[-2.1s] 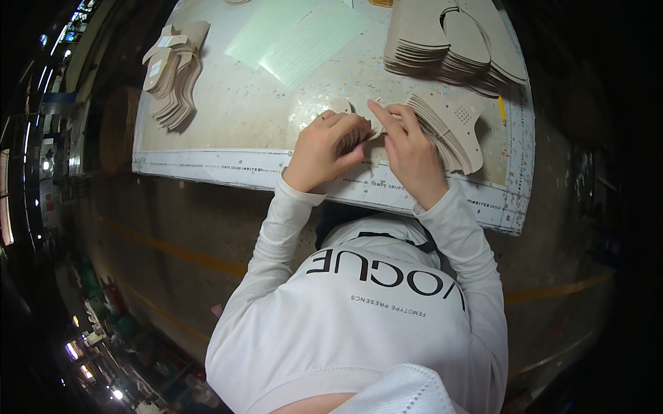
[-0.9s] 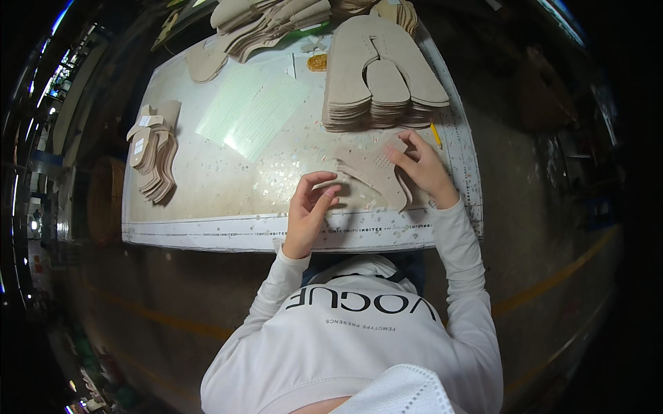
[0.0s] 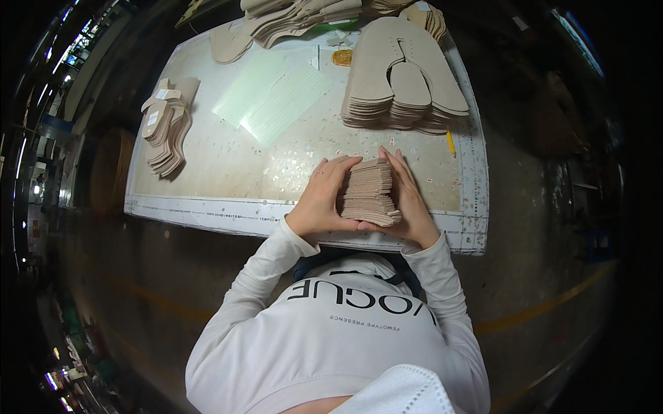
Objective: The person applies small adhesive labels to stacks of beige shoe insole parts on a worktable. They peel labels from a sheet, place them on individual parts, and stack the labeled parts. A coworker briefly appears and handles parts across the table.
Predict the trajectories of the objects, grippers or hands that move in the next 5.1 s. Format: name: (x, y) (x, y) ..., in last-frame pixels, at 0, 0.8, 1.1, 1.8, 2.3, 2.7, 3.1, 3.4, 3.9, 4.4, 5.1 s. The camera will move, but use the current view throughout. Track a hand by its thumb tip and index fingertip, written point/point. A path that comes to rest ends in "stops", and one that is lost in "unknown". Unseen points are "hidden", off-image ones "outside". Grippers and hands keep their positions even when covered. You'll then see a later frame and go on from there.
stack of beige perforated Y-shaped parts: (369, 191) (372, 184) (372, 182) (371, 183) (360, 183) (360, 186) (344, 172) (334, 155) (283, 149) (280, 153) (331, 164)
thin yellow rubber band: hidden hidden hidden hidden hidden hidden hidden hidden hidden (340, 37) (377, 177)
left hand: (365, 229)/(357, 157) (371, 219)/(348, 145) (371, 215)/(351, 152) (379, 214)/(351, 153) (363, 219)/(343, 156) (365, 220)/(344, 148) (354, 202)/(330, 147) (349, 185)/(323, 136) (252, 153)/(297, 130) (251, 160)/(294, 132) (283, 171)/(347, 136)
right hand: (359, 227)/(381, 150) (346, 226)/(372, 157) (361, 204)/(384, 154) (373, 180)/(383, 159) (360, 234)/(383, 143) (347, 241)/(363, 154) (370, 61)/(368, 50) (343, 34)/(342, 37) (344, 43)/(344, 42) (331, 31)/(334, 26) (381, 186)/(362, 126)

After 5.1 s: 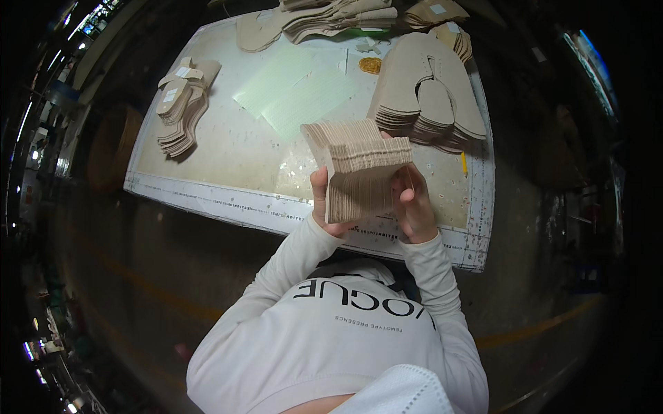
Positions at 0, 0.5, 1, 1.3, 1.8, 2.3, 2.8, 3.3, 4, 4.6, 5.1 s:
stack of beige perforated Y-shaped parts: (357, 168) (383, 210) (364, 165) (380, 180) (370, 179) (315, 151) (216, 148) stops
stack of beige rounded shoe tongue parts: (435, 112) (435, 112) (435, 112) (435, 112) (435, 112) (435, 112) (435, 112) (435, 112) (433, 107) (433, 112) (385, 193)
thin yellow rubber band: (399, 186) (377, 211) (354, 188) (417, 192) (387, 177) hidden hidden hidden hidden hidden hidden
left hand: (307, 168)/(372, 143) (405, 221)/(404, 178) (303, 162)/(371, 143) (380, 195)/(380, 162) (379, 191)/(367, 161) (298, 153)/(315, 151) (202, 138)/(208, 143) (331, 126)/(349, 128) (430, 113)/(413, 123) (431, 109)/(428, 115) (364, 221)/(374, 162)
right hand: (406, 196)/(387, 135) (372, 244)/(356, 185) (458, 172)/(425, 138) (399, 227)/(398, 172) (398, 180)/(403, 147) (383, 176)/(396, 139) (396, 178)/(401, 157) (401, 179)/(403, 161) (425, 187)/(430, 172) (429, 192)/(433, 178) (437, 170)/(426, 154)

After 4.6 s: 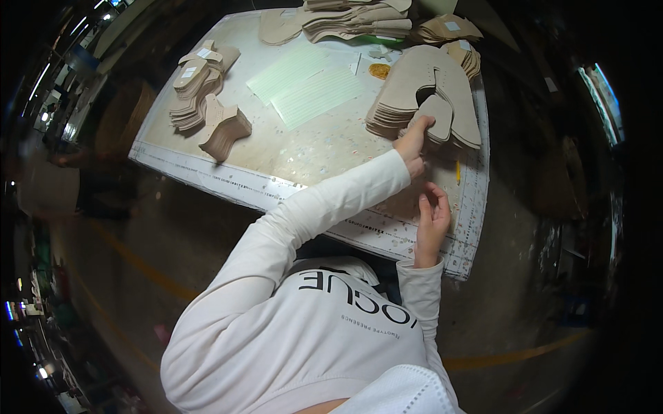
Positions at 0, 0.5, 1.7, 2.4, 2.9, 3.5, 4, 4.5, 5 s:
stack of beige rounded shoe tongue parts: (433, 119) (376, 184) (365, 184) (378, 147) stops
pale green label sheet: (300, 81) (300, 81) (300, 81) (306, 83) (327, 57) (361, 205) (349, 201) (346, 216) (346, 213)
left hand: (432, 116)/(429, 123) (353, 213)/(370, 158) (352, 213)/(352, 125) (268, 78)/(257, 73) (280, 71)/(279, 61) (347, 180)/(348, 180) (342, 176)/(344, 160) (360, 205)/(360, 192) (361, 197)/(359, 193)
right hand: (421, 196)/(427, 183) (431, 174)/(422, 158) (362, 226)/(402, 159) (410, 155)/(423, 140) (439, 168)/(444, 152) (380, 190)/(384, 176) (384, 204)/(385, 190) (384, 209)/(387, 196) (393, 201)/(394, 193)

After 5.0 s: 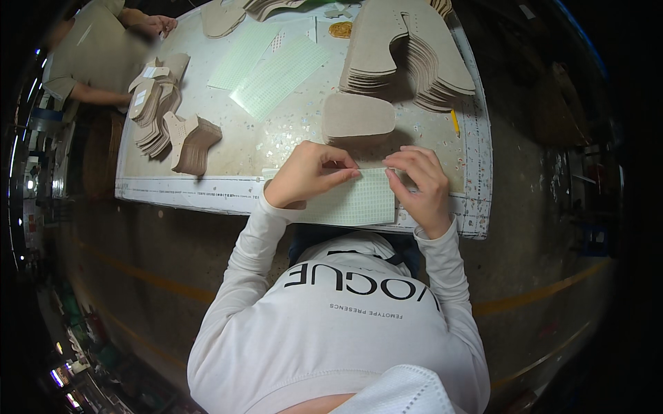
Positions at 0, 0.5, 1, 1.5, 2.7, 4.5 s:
small bunch of beige rounded shoe tongue parts: hidden hidden hidden hidden (365, 115) (359, 102)
left hand: (355, 175)/(351, 171) (356, 176)/(352, 172) (358, 176)/(356, 173) (360, 176)/(357, 169) (371, 135)/(375, 95) (368, 130)/(376, 102)
right hand: (391, 172)/(390, 164) (386, 172)/(381, 155) (381, 176)/(381, 147) (378, 175)/(380, 137) (387, 108)/(391, 105) (396, 112)/(392, 72)

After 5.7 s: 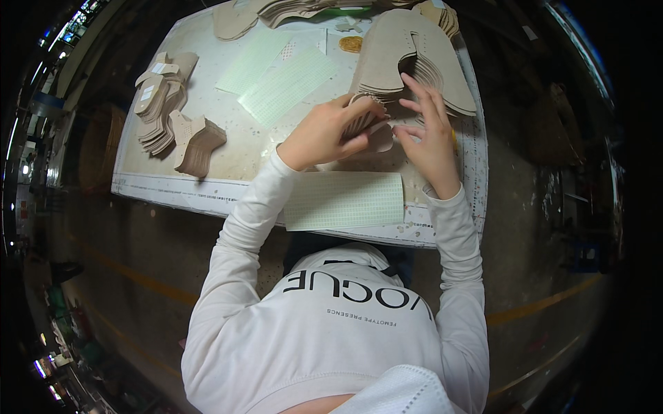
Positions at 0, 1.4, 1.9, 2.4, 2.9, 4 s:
pale green label sheet: (344, 200) (350, 200) (354, 209) stops
small bunch of beige rounded shoe tongue parts: (364, 118) (424, 149) stops
left hand: (370, 145)/(381, 120) (342, 184)/(344, 169) (347, 195)/(346, 182) (346, 189)/(342, 185) (348, 189)/(343, 184) (353, 188)/(345, 184)
right hand: (402, 129)/(400, 78) (440, 159)/(445, 140) (385, 193)/(383, 180) (383, 187)/(384, 180) (382, 187)/(378, 166) (373, 186)/(372, 156)

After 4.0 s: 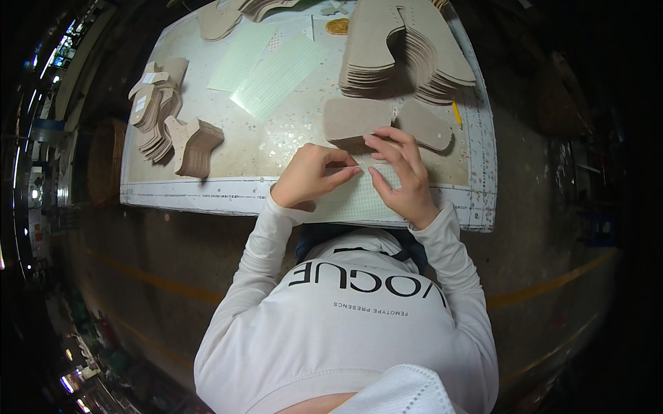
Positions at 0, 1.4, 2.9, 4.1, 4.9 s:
left hand: (355, 173)/(347, 170) (362, 134)/(368, 99) (364, 136)/(365, 108) (355, 132)/(368, 111) (356, 129)/(362, 94)
right hand: (375, 169)/(369, 137) (389, 111)/(390, 106) (385, 118)/(372, 75) (391, 109)/(372, 61) (388, 95)/(373, 89)

